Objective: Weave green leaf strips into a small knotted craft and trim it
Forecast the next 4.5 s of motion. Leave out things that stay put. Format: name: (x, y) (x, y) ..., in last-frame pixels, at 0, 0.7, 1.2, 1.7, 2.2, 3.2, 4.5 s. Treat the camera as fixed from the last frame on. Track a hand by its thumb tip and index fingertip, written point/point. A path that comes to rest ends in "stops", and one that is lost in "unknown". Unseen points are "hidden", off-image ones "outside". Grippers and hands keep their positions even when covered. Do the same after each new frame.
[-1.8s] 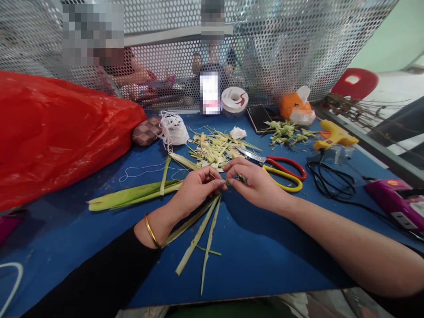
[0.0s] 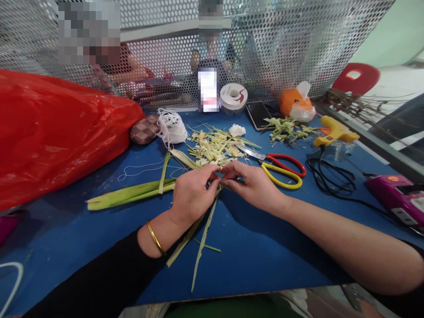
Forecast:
left hand: (216, 179)/(221, 169) (219, 177)/(227, 170) (219, 176)/(223, 169) (216, 178)/(222, 169) (209, 175)/(217, 173) (215, 172)/(214, 182) (218, 182)/(220, 185)
right hand: (225, 183)/(220, 176) (223, 183)/(218, 183) (229, 172)/(228, 178) (228, 173)/(228, 180) (231, 181)/(235, 187) (226, 184)/(230, 189) (218, 174)/(223, 180)

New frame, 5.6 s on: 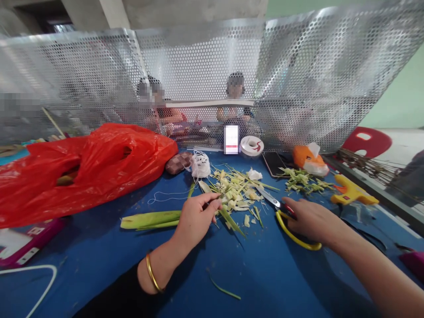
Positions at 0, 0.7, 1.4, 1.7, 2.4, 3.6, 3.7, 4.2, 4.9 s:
woven green leaf strip craft: (221, 209) (215, 200) (220, 197) (223, 198) (218, 199) (223, 198) (223, 198) (216, 206) (236, 212)
red and yellow handled scissors: (281, 209) (265, 213) (260, 220) (261, 219) (263, 224) (263, 223) (263, 221) (278, 213) (283, 217)
left hand: (220, 200)/(225, 197) (213, 193)/(214, 186) (222, 198)/(220, 193) (224, 200)/(223, 196) (220, 195)/(214, 189) (226, 200)/(219, 193) (227, 200)/(219, 193) (220, 201)/(221, 195) (240, 194)/(237, 195)
right hand: (294, 220)/(281, 204) (285, 208)/(263, 228) (267, 205)/(243, 230) (265, 207)/(248, 228) (274, 206)/(247, 237) (261, 211)/(246, 233) (262, 211)/(246, 232) (273, 219)/(274, 210) (243, 219)/(232, 216)

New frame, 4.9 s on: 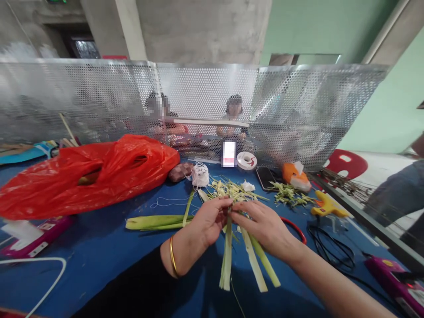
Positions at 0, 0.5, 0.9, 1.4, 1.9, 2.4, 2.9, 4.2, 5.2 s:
woven green leaf strip craft: (231, 215) (250, 211) (250, 212) (245, 216) (243, 220) (239, 219) (230, 209) (229, 208) (241, 241)
left hand: (234, 201)/(232, 201) (241, 209)/(247, 216) (244, 211)/(249, 214) (246, 218)/(255, 229) (248, 226)/(252, 226) (243, 210)/(254, 221) (230, 204)/(234, 200) (230, 204)/(230, 193) (256, 257)/(260, 257)
right hand: (236, 219)/(227, 217) (256, 198)/(256, 195) (256, 200)/(256, 194) (255, 204)/(252, 195) (254, 201)/(252, 197) (254, 200)/(253, 197) (247, 202)/(252, 212) (237, 213)/(243, 220) (236, 231)/(235, 234)

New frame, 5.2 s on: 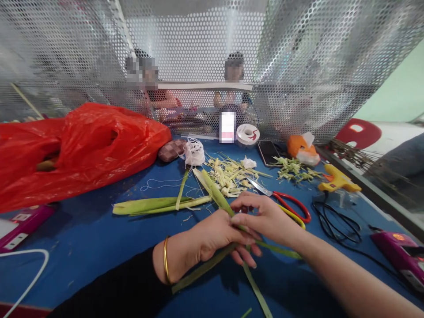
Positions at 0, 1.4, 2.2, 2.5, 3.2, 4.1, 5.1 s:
woven green leaf strip craft: (238, 225) (230, 205) (230, 199) (228, 195) (225, 200) (234, 205) (234, 202)
left hand: (256, 242)/(261, 242) (236, 202)/(239, 196) (231, 195)/(237, 191) (225, 188)/(229, 182) (226, 191)/(230, 186) (241, 204)/(243, 201) (241, 205)/(231, 202)
right hand: (233, 215)/(232, 218) (240, 205)/(237, 207) (249, 191)/(250, 192) (245, 189)/(249, 195) (234, 209)/(229, 209) (240, 198)/(243, 196) (243, 200)/(243, 209)

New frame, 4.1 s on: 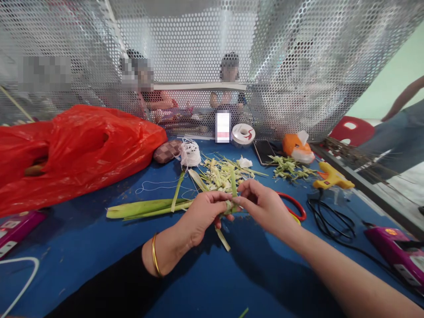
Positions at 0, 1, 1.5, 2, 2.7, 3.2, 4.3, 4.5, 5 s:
woven green leaf strip craft: (229, 206) (229, 202) (231, 199) (233, 201) (236, 209) (234, 203) (233, 204) (236, 204) (238, 200)
left hand: (236, 205)/(238, 201) (236, 206)/(226, 203) (235, 197)/(227, 194) (238, 203)/(234, 195) (241, 210)/(238, 201) (239, 208)/(240, 204) (244, 211)/(241, 201) (242, 209)/(238, 199) (237, 197)/(240, 194)
right hand: (235, 198)/(238, 197) (238, 200)/(237, 210) (239, 197)/(235, 202) (240, 197)/(237, 200) (258, 176)/(248, 191) (255, 206)/(272, 226) (239, 199)/(255, 218) (243, 198)/(246, 208) (244, 190)/(251, 205)

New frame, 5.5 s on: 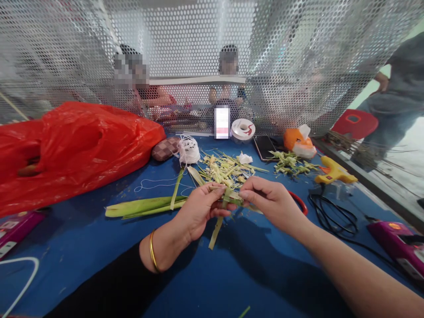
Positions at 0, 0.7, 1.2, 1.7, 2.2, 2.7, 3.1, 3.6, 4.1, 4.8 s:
woven green leaf strip craft: (231, 197) (230, 194) (233, 200) (235, 204) (232, 197) (230, 195) (233, 199) stops
left hand: (227, 189)/(226, 190) (228, 182)/(227, 187) (236, 193)/(235, 198) (243, 200)/(239, 203) (235, 191)/(234, 190) (230, 186)/(231, 187) (238, 194)/(238, 191) (239, 196)/(240, 192) (237, 192)/(241, 196) (234, 190)/(239, 190)
right hand: (240, 192)/(244, 202) (240, 190)/(245, 198) (237, 193)/(242, 197) (239, 201)/(238, 195) (239, 194)/(242, 199) (236, 193)/(240, 193) (237, 195)/(238, 196) (236, 197)/(241, 199) (237, 188)/(236, 190) (240, 186)/(242, 184)

